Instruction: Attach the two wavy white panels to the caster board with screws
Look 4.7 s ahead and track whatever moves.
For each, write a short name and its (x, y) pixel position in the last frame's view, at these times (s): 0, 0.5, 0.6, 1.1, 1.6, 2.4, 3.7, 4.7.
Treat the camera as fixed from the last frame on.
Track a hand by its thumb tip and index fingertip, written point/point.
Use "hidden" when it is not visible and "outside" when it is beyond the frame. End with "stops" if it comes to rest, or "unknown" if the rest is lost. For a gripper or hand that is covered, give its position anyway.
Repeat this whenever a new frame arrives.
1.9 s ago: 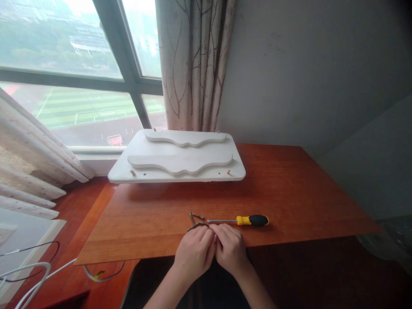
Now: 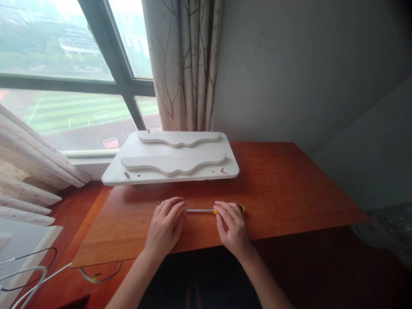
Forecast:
left hand: (182, 212)/(186, 206) (211, 237)/(212, 245) stops
right hand: (220, 217)/(213, 207) (211, 232)/(201, 228) (211, 231)/(201, 228) (212, 233)/(202, 228) stops

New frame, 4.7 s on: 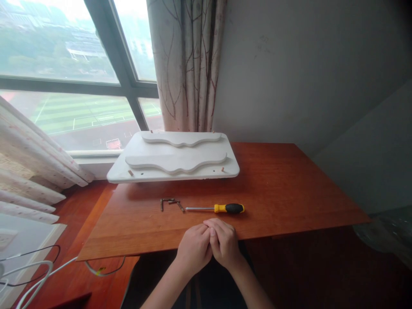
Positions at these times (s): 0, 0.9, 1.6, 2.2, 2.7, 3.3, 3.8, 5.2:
white caster board: (176, 157) (176, 157) (176, 157) (176, 157) (176, 157) (176, 157) (178, 155) (195, 145)
left hand: (212, 235)/(212, 242) (209, 231)/(205, 244) (212, 231)/(206, 244) (152, 194)/(154, 198) (131, 173)/(125, 165) (132, 170)/(131, 172) (117, 158)/(116, 146) (130, 138)/(130, 139)
right hand: (213, 231)/(204, 225) (218, 219)/(210, 212) (223, 168)/(221, 171) (222, 168)/(220, 172) (222, 167)/(222, 170) (236, 159)/(234, 158) (237, 160)/(233, 149) (263, 138)/(262, 143)

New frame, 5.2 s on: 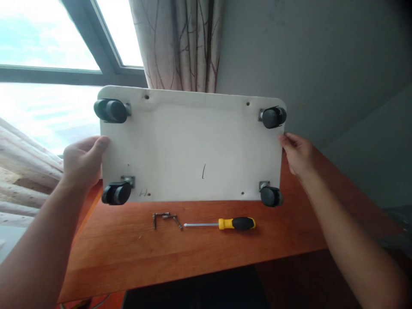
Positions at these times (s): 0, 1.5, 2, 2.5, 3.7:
white caster board: (193, 147) (202, 152) (197, 126) (192, 165) (196, 186)
left hand: (108, 140)/(110, 140) (140, 145)/(140, 146) (119, 143)/(107, 135) unknown
right hand: (280, 136)/(278, 141) (267, 139)/(266, 140) (285, 138)/(291, 138) (272, 176)/(271, 162) (279, 191)/(267, 182)

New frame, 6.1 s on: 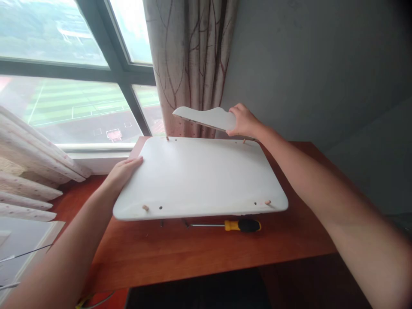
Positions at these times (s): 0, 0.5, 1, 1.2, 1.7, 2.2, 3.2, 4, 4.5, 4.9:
white caster board: (201, 173) (202, 163) (202, 166) stops
wavy white panel: (212, 119) (214, 137) (210, 142) (210, 142) (213, 145) (215, 146) (206, 123) (205, 128) stops
left hand: (147, 160)/(146, 163) (151, 150)/(149, 154) (150, 151)/(147, 155) (156, 145)/(152, 138) (175, 152)/(173, 146) (174, 150)/(171, 142) (171, 125)/(167, 122) (169, 131)/(166, 124) stops
right hand: (228, 133)/(227, 114) (231, 149)/(227, 130) (226, 153)/(220, 135) (226, 154)/(220, 134) (233, 153)/(229, 132) (258, 150)/(256, 144) (240, 126)/(240, 127) (242, 134)/(242, 131) stops

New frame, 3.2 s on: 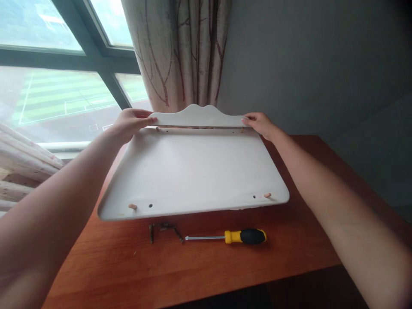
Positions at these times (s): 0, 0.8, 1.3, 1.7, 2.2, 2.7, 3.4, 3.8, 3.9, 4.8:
left hand: (159, 120)/(156, 117) (157, 128)/(155, 119) (156, 128)/(154, 120) (156, 127)/(153, 119) (157, 125)/(153, 115) (155, 121)/(152, 116) (156, 121)/(154, 119) (158, 123)/(154, 118) (158, 123)/(155, 118) (157, 128)/(153, 121)
right hand: (240, 120)/(240, 121) (242, 129)/(242, 125) (242, 129)/(241, 125) (242, 129)/(241, 125) (242, 129)/(241, 124) (243, 116)/(243, 115) (241, 117)/(241, 118) (241, 118)/(241, 118) (241, 119)/(241, 118) (244, 128)/(244, 123)

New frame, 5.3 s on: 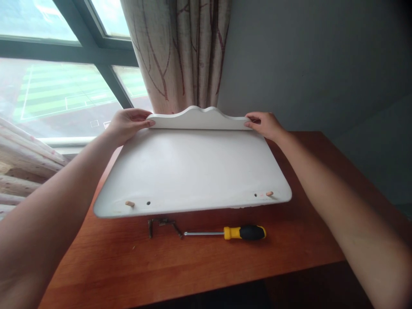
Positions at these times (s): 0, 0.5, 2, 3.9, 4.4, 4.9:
wavy white panel: hidden hidden hidden (191, 207) (196, 211) (192, 224)
left hand: (156, 123)/(152, 117) (156, 125)/(151, 118) (117, 199)/(122, 194) (105, 188)/(116, 173) (103, 181)/(112, 173) (103, 183)/(113, 176)
right hand: (245, 124)/(244, 120) (246, 126)/(244, 122) (285, 183)/(278, 176) (214, 210)/(213, 195) (215, 216)/(210, 189) (221, 221)/(212, 214)

